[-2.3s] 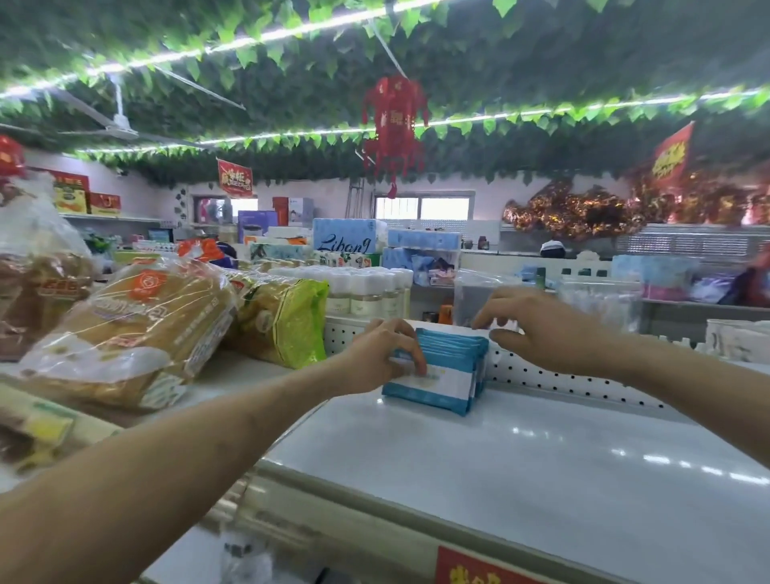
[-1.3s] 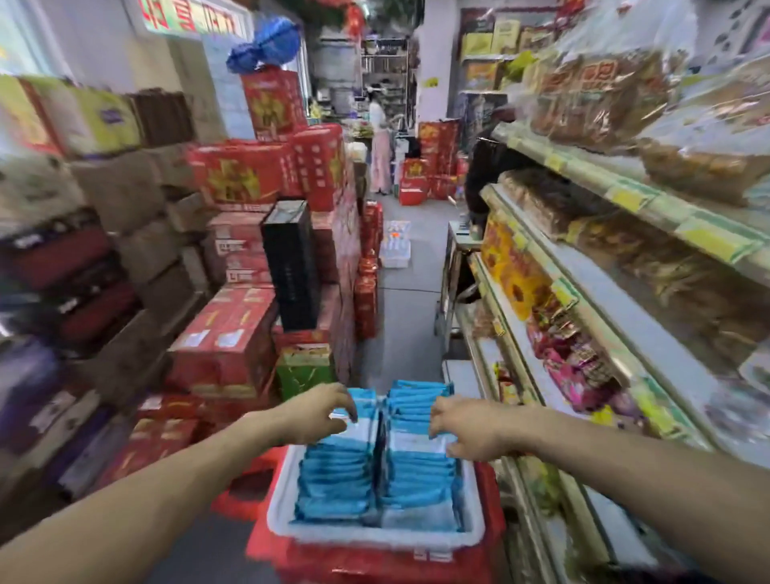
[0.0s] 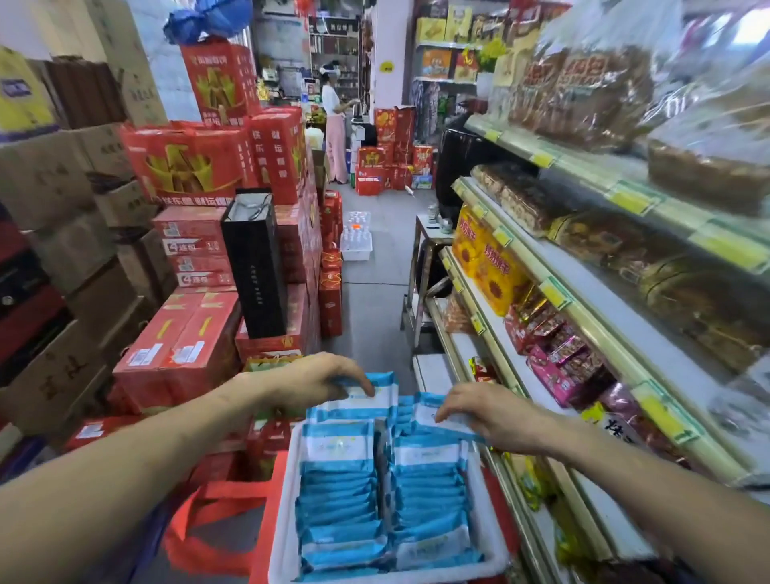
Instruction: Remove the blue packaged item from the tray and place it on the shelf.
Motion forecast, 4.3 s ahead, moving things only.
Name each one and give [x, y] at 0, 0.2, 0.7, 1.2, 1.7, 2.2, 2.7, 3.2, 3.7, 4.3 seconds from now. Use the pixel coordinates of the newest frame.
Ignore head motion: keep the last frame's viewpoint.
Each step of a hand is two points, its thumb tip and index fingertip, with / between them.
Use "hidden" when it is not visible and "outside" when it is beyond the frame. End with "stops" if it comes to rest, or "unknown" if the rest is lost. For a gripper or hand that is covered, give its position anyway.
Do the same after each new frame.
blue and white wipes packet: [354, 399] [419, 290] outside outside outside outside outside stops
blue and white wipes packet: [448, 418] [524, 319] outside outside outside hidden hidden hidden hidden hidden
left hand: [344, 393]/[372, 392] [400, 287]/[439, 283] outside outside outside outside outside [698, 199]/[718, 186] [353, 429]/[359, 413] [331, 453]/[344, 447]
right hand: [460, 419]/[439, 420] [547, 317]/[500, 313] outside outside outside unknown

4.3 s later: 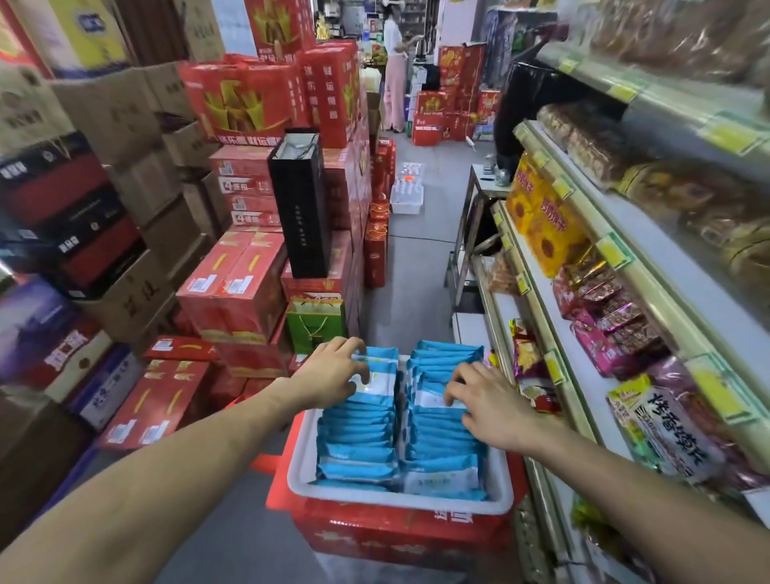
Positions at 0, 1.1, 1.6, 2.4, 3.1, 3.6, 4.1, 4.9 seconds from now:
blue and white wipes packet: [365, 383] [476, 193] outside outside hidden hidden hidden hidden
blue and white wipes packet: [443, 396] [599, 207] outside hidden hidden hidden hidden hidden
left hand: [352, 386]/[365, 382] [462, 190]/[488, 190] outside outside unknown
right hand: [462, 413]/[446, 402] [612, 220]/[577, 206] outside unknown

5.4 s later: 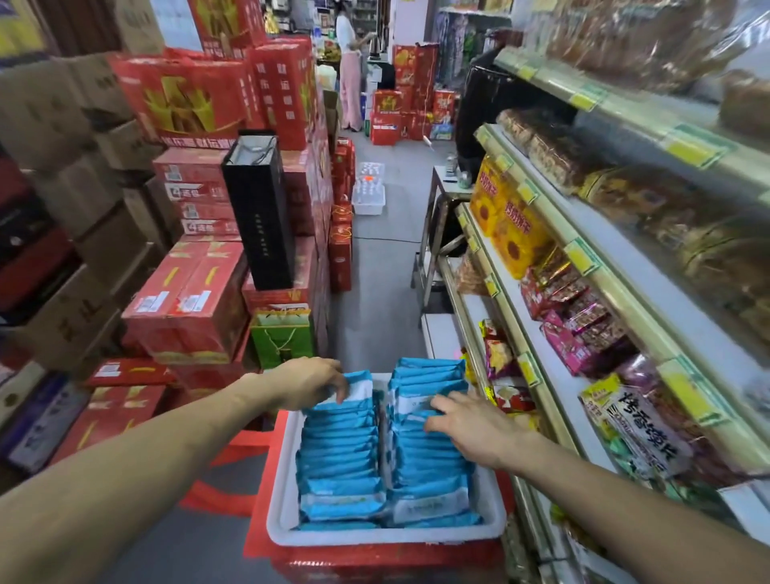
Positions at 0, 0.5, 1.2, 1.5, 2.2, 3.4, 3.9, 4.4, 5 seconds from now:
blue and white wipes packet: [342, 391] [471, 218] outside outside outside hidden hidden hidden hidden
blue and white wipes packet: [427, 421] [551, 270] outside hidden hidden hidden hidden hidden hidden
blue and white wipes packet: [427, 402] [427, 402] [427, 402] [427, 402] [427, 402] [427, 402] [427, 402] [428, 411] [516, 378]
left hand: [324, 392]/[341, 400] [455, 220]/[480, 217] outside outside outside [571, 204]/[595, 207] [359, 390]/[374, 387] [390, 381]/[411, 382] [409, 394]/[436, 402]
right hand: [456, 430]/[427, 423] [563, 264]/[535, 269] outside unknown

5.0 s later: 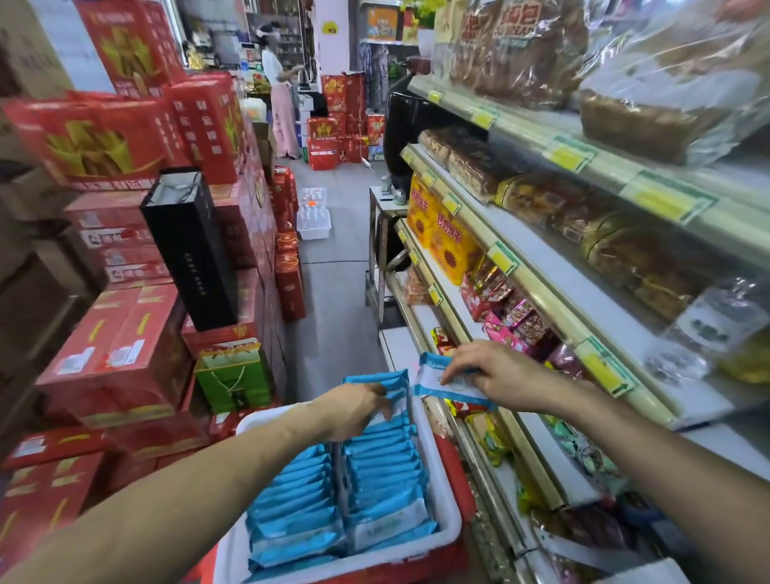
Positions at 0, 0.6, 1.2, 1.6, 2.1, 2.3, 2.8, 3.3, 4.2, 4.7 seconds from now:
blue and white wipes packet: [377, 406] [447, 191] outside outside outside hidden outside outside stops
blue and white wipes packet: [454, 380] [556, 236] hidden hidden outside outside hidden hidden hidden hidden
left hand: [356, 414]/[384, 417] [451, 182]/[480, 184] outside unknown
right hand: [468, 374]/[445, 381] [607, 211]/[546, 220] unknown

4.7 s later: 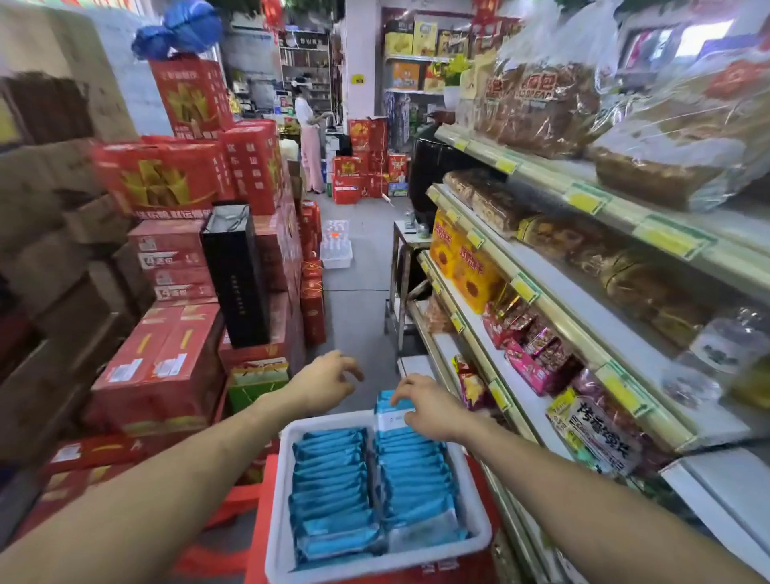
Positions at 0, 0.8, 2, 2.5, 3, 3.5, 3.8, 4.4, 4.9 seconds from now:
blue and white wipes packet: hidden [398, 401] outside outside outside outside outside outside outside
blue and white wipes packet: [402, 419] [459, 407] outside hidden hidden hidden hidden hidden hidden
left hand: [347, 385]/[363, 383] [392, 403]/[410, 407] [763, 186]/outside outside unknown
right hand: [409, 414]/[394, 405] [471, 413]/[457, 412] outside unknown

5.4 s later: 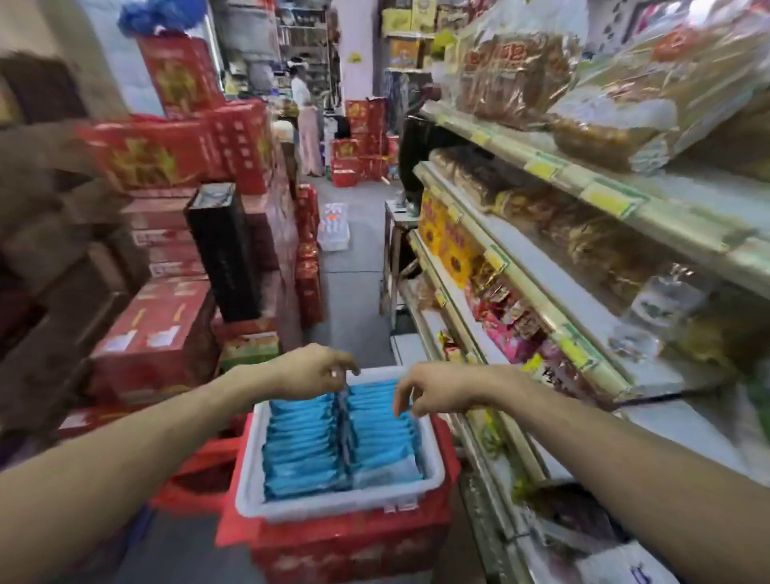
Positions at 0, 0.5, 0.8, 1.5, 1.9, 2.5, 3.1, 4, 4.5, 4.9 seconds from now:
blue and white wipes packet: hidden [303, 491] [312, 480] [397, 230] outside outside outside outside hidden hidden
blue and white wipes packet: [386, 473] [386, 473] [383, 476] [495, 251] outside outside outside hidden hidden hidden
left hand: [340, 384]/[354, 379] [295, 490]/[310, 496] [302, 480]/[324, 479] [401, 220]/[427, 215] outside outside unknown
right hand: [420, 410]/[404, 412] [398, 469]/[379, 475] [395, 472]/[369, 481] [530, 246]/[492, 240] outside outside unknown

